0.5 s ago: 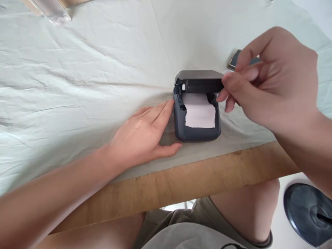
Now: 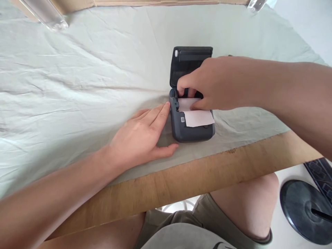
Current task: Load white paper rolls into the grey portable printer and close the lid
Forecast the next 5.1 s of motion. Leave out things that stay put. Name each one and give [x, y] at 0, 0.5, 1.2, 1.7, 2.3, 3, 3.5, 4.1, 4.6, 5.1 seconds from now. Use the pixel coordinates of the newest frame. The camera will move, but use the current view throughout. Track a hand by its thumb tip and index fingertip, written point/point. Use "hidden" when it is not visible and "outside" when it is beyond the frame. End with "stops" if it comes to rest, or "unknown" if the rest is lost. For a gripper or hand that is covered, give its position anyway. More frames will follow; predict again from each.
white paper roll with wide black core: [193, 107] [268, 53] [231, 75] [225, 71] stops
white paper roll with narrow core: [216, 85] [216, 85] [216, 85] [215, 90] [216, 93] [218, 93] [220, 93] [219, 94] [219, 90] [192, 93]
left hand: [172, 140]/[168, 102] [173, 142]/[173, 102] [172, 142]/[171, 103] [171, 141]/[170, 103] [170, 142]/[172, 104] [173, 140]/[170, 107] [171, 141]/[170, 107] [173, 139]/[174, 100] [172, 142]/[171, 107] [171, 142]/[169, 108]
right hand: [191, 104]/[185, 98] [246, 52]/[248, 59] [229, 88]/[230, 69] [209, 103]/[204, 85] [213, 108]/[208, 86] [214, 103]/[209, 95] [210, 103]/[208, 90] [214, 102]/[204, 95] [209, 103]/[214, 69] [190, 96]/[195, 96]

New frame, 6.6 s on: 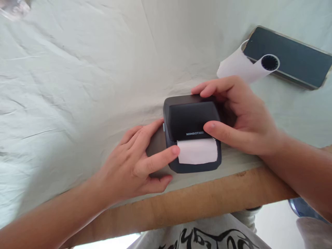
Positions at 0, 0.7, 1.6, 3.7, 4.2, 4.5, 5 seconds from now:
grey portable printer with hinged lid: [192, 132] [191, 132] [193, 134] [191, 139] [195, 135] stops
white paper roll with narrow core: [197, 151] [196, 149] [196, 149] [196, 149] [197, 124] [211, 118] [239, 108]
left hand: [167, 168]/[182, 149] [168, 165]/[177, 138] [168, 167]/[170, 120] [167, 162]/[170, 125] [168, 165]/[172, 124] [166, 162]/[169, 126] [163, 161]/[167, 124]
right hand: [196, 126]/[198, 99] [198, 125]/[195, 107] [198, 126]/[194, 108] [214, 91]/[203, 86] [185, 123]/[199, 110] unknown

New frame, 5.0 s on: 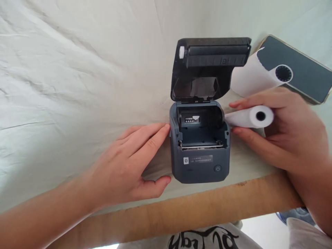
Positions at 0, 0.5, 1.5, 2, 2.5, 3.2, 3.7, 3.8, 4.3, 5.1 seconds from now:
white paper roll with wide black core: [261, 77] [263, 84] [267, 93] [265, 91] [219, 122] [200, 125] [198, 136] [200, 140] [202, 141] [202, 160]
white paper roll with narrow core: [251, 118] [238, 116] stops
left hand: [164, 167]/[172, 127] [163, 169]/[175, 128] [162, 166]/[180, 125] [163, 166]/[177, 127] [164, 167]/[174, 130] [166, 170]/[171, 132] [168, 168]/[191, 161] [167, 166]/[191, 164] [166, 167]/[193, 167] [162, 163]/[183, 141]

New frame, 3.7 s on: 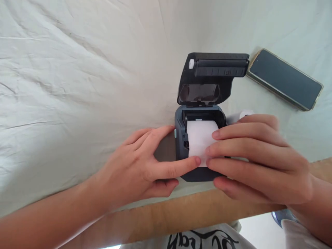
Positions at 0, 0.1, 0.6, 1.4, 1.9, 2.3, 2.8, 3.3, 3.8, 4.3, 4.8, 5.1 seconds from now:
white paper roll with wide black core: [202, 136] [204, 140] [205, 142] [205, 160] [205, 160] [205, 160] [205, 160] [205, 160] [205, 160] [204, 135] [316, 66] [266, 90]
left hand: [172, 168]/[195, 160] [171, 166]/[195, 163] [170, 167]/[197, 166] [167, 163]/[188, 141] [169, 162]/[189, 125] [171, 169]/[188, 128] [168, 164]/[189, 130] [167, 162]/[185, 122] [169, 162]/[181, 129] [170, 165]/[179, 131] [169, 164]/[181, 129] [166, 162]/[187, 122]
right hand: [213, 171]/[212, 168] [221, 156]/[219, 147] [265, 137]/[284, 60] [218, 132]/[216, 113] [218, 125]/[216, 110] [220, 124]/[215, 113] [217, 126]/[214, 111] [212, 143]/[217, 109] [230, 97]/[245, 107] [201, 132]/[210, 125] [269, 77]/[280, 83] [236, 100]/[252, 86]

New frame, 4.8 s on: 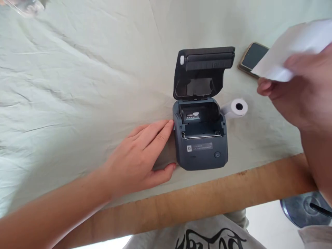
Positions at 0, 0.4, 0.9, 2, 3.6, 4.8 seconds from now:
white paper roll with wide black core: [296, 50] [258, 79] stops
white paper roll with narrow core: [234, 109] [234, 109] [234, 109] [239, 106] [205, 149] [207, 148]
left hand: [169, 156]/[178, 122] [166, 155]/[182, 114] [166, 154]/[183, 114] [168, 155]/[178, 121] [161, 166]/[200, 157] [170, 157]/[181, 120]
right hand: [255, 66]/[269, 71] [231, 92]/[245, 77] unknown

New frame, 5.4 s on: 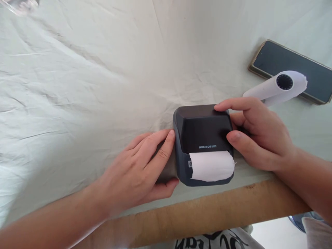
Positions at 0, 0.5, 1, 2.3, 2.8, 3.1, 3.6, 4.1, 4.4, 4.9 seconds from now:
white paper roll with wide black core: [274, 87] [274, 87] [274, 87] [274, 87] [274, 87] [274, 87] [276, 90] [272, 94] [268, 95] [292, 93]
white paper roll with narrow core: [212, 165] [212, 165] [212, 165] [282, 121] [245, 114] stops
left hand: [174, 169]/[177, 135] [175, 173]/[184, 135] [172, 171]/[177, 135] [173, 172]/[175, 134] [172, 171]/[183, 129] [170, 171]/[184, 128] [169, 170]/[180, 128] [172, 171]/[181, 131] [171, 170]/[182, 130] [172, 170]/[177, 134]
right hand: [217, 134]/[212, 118] [220, 136]/[212, 110] [226, 139]/[220, 108] [231, 132]/[253, 125] [228, 123]/[232, 110] unknown

